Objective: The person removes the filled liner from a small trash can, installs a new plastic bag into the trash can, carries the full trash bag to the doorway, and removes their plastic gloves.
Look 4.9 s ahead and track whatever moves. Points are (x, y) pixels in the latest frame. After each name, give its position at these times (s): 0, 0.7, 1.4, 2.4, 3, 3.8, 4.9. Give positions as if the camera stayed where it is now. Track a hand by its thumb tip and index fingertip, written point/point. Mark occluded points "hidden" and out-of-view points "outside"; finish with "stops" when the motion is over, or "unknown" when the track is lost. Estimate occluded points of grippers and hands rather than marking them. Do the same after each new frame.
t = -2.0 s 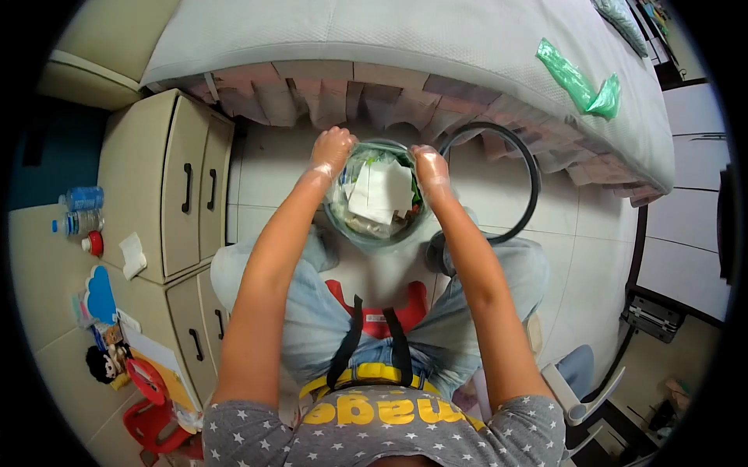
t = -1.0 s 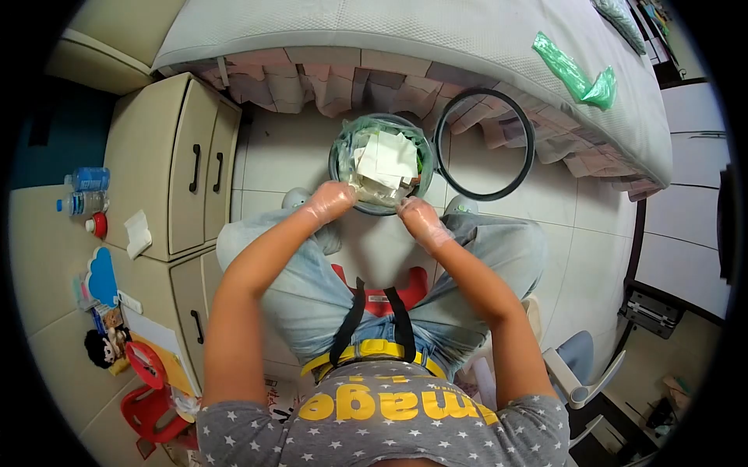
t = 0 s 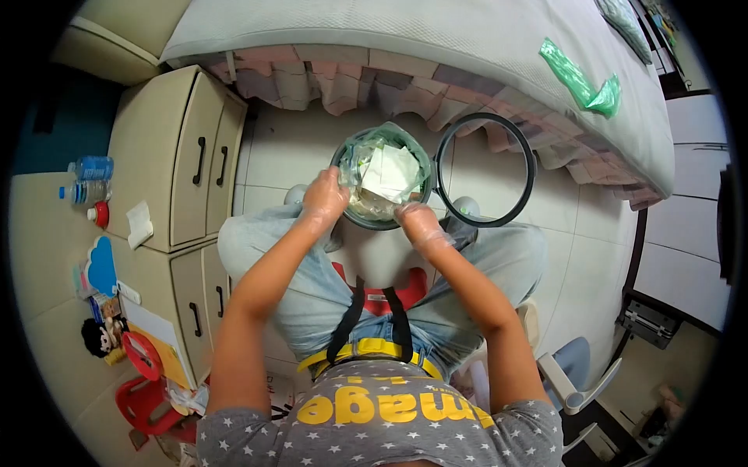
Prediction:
filled translucent green trash bag: (382, 174) (383, 175) (385, 178) (390, 177) (388, 172) (380, 165) (250, 160)
left hand: (348, 194)/(344, 186) (356, 177)/(342, 174) (335, 187)/(334, 187) (353, 187)/(350, 193) (349, 178)/(345, 189) (282, 143)/(287, 165) (218, 176)/(225, 188)
right hand: (407, 216)/(406, 215) (417, 182)/(429, 182) (438, 193)/(438, 192) (435, 188)/(436, 190) (439, 180)/(436, 193) (469, 138)/(461, 159) (285, 106)/(289, 124)

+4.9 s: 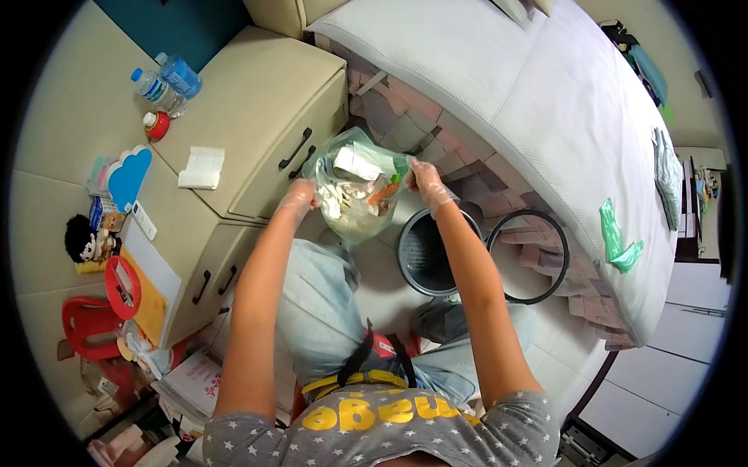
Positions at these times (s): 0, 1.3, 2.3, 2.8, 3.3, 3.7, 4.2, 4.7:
filled translucent green trash bag: (356, 184) (385, 159) (387, 157) (382, 157) (382, 158) (389, 161) (387, 160) (384, 157)
left hand: (315, 178)/(315, 192) (368, 178)/(368, 186) (362, 183)/(361, 186) (360, 179)/(360, 184) (359, 172)/(359, 182) (366, 172)/(363, 191) (350, 155)/(331, 153) (340, 154)/(341, 154)
right hand: (412, 158)/(408, 176) (412, 131)/(412, 133) (426, 160)/(433, 149) (424, 163)/(430, 156) (424, 168)/(430, 156) (427, 183)/(432, 174) (425, 168)/(428, 160) (426, 161)/(428, 155)

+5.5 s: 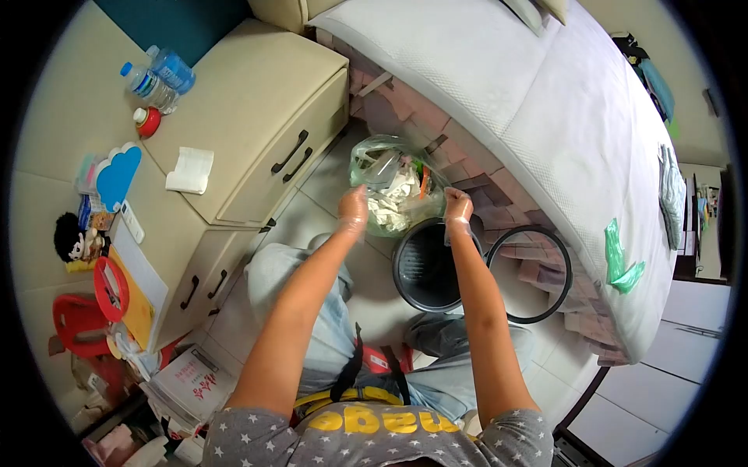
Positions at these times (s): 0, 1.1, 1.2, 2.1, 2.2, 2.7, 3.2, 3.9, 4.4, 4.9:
filled translucent green trash bag: (395, 187) (351, 187) (342, 188) (323, 172) (326, 175) (330, 181) (339, 181) stops
new green plastic bag: (618, 262) (618, 262) (618, 262) (618, 262) (618, 262) (618, 262) (618, 262) (621, 268) (604, 284) (492, 286)
left hand: (364, 190)/(365, 192) (331, 223)/(332, 217) (330, 225)/(331, 218) (320, 196)/(322, 193) (321, 200)/(322, 196) (329, 211)/(327, 208) (418, 242)/(416, 240) (586, 284)/(577, 291) (578, 289)/(574, 280) (522, 267)/(519, 259)
right hand: (448, 191)/(449, 189) (378, 143)/(376, 141) (366, 142)/(362, 139) (333, 183)/(324, 178) (353, 199)/(343, 194) (390, 248)/(383, 243) (449, 278)/(448, 269) (606, 293)/(609, 287) (604, 305)/(608, 303) (496, 331)/(500, 304)

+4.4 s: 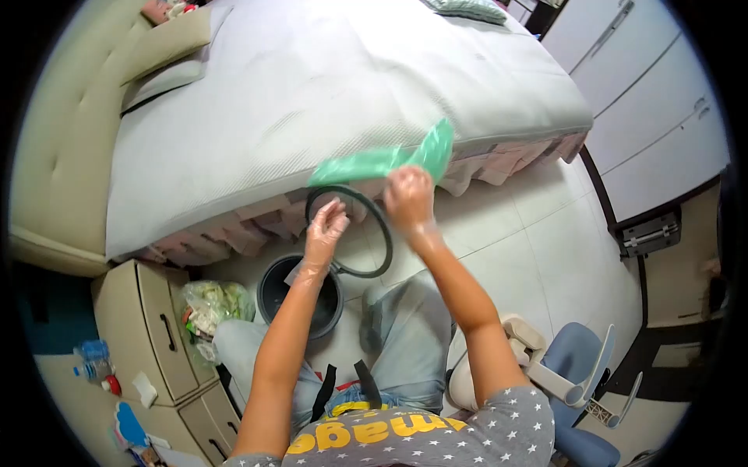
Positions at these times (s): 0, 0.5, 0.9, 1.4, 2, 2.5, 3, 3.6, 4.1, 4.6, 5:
new green plastic bag: (395, 160) (270, 304) (255, 311) (284, 322) (286, 318) (266, 327) (274, 339) (272, 329) (261, 333) (284, 336) (270, 331)
left hand: (338, 218)/(339, 210) (242, 285)/(243, 279) (203, 287)/(205, 287) (264, 348)/(263, 340) (263, 341)/(255, 343) (205, 324)/(204, 325) (226, 332)/(221, 330) (205, 327)/(206, 321) (179, 316)/(180, 309) (220, 332)/(232, 334) (245, 334)/(250, 325)
right hand: (393, 186)/(395, 178) (282, 337)/(278, 312) (300, 337)/(298, 327) (280, 336)/(285, 336) (289, 331)/(289, 324) (315, 321)/(319, 323) (285, 345)/(285, 325) (317, 308)/(331, 284) (320, 341)/(320, 332) (312, 333)/(318, 336) (296, 395)/(287, 391)

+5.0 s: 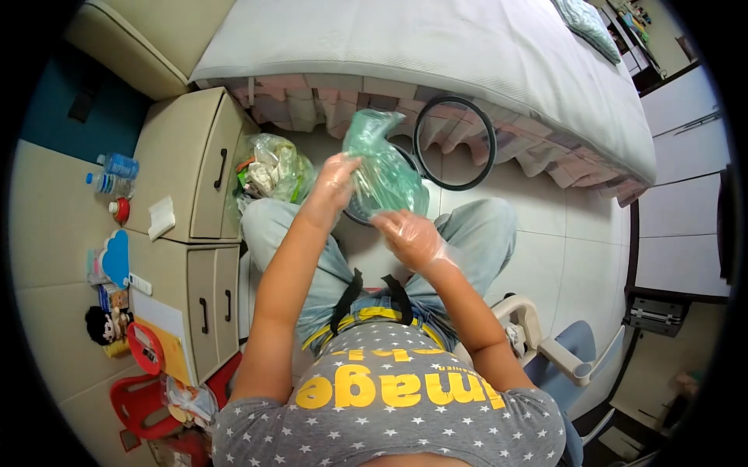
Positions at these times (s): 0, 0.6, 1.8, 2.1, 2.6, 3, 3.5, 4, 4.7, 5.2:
new green plastic bag: (385, 169) (385, 161) (372, 203) (377, 119) (382, 186) (385, 190) (382, 191) (373, 157) (375, 191) (371, 191)
left hand: (364, 159)/(369, 155) (366, 162)/(374, 157) (335, 180)/(336, 174) (294, 109)/(294, 98) (321, 142)/(330, 155) (319, 146)/(334, 168) (335, 160)/(336, 182) (345, 162)/(339, 168) (351, 170)/(352, 192) (324, 159)/(329, 178)
right hand: (388, 234)/(382, 227) (393, 181)/(402, 169) (409, 180)/(410, 173) (456, 110)/(452, 99) (441, 158)/(433, 164) (448, 161)/(433, 174) (433, 162)/(425, 180) (406, 156)/(410, 166) (411, 180)/(412, 199) (415, 172)/(411, 188)

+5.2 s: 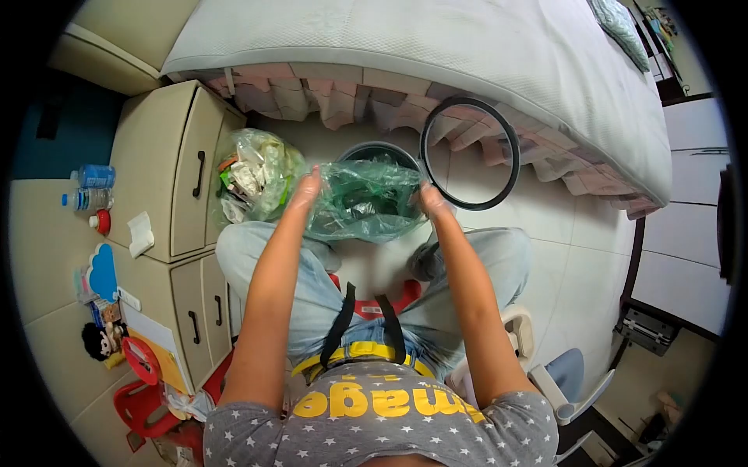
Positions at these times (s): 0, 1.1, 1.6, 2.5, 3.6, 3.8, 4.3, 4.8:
left hand: (314, 163)/(321, 183) (324, 177)/(319, 193) (330, 159)/(335, 169) (323, 214)/(318, 222) (331, 232)/(329, 226) (322, 229)/(316, 229) (335, 225)/(332, 224) (326, 229)/(326, 226)
right hand: (420, 181)/(414, 197) (429, 200)/(430, 213) (430, 191)/(419, 192) (441, 226)/(438, 228) (425, 227)/(422, 229) (427, 228)/(423, 228) (415, 236)/(423, 231) (416, 239)/(426, 234)

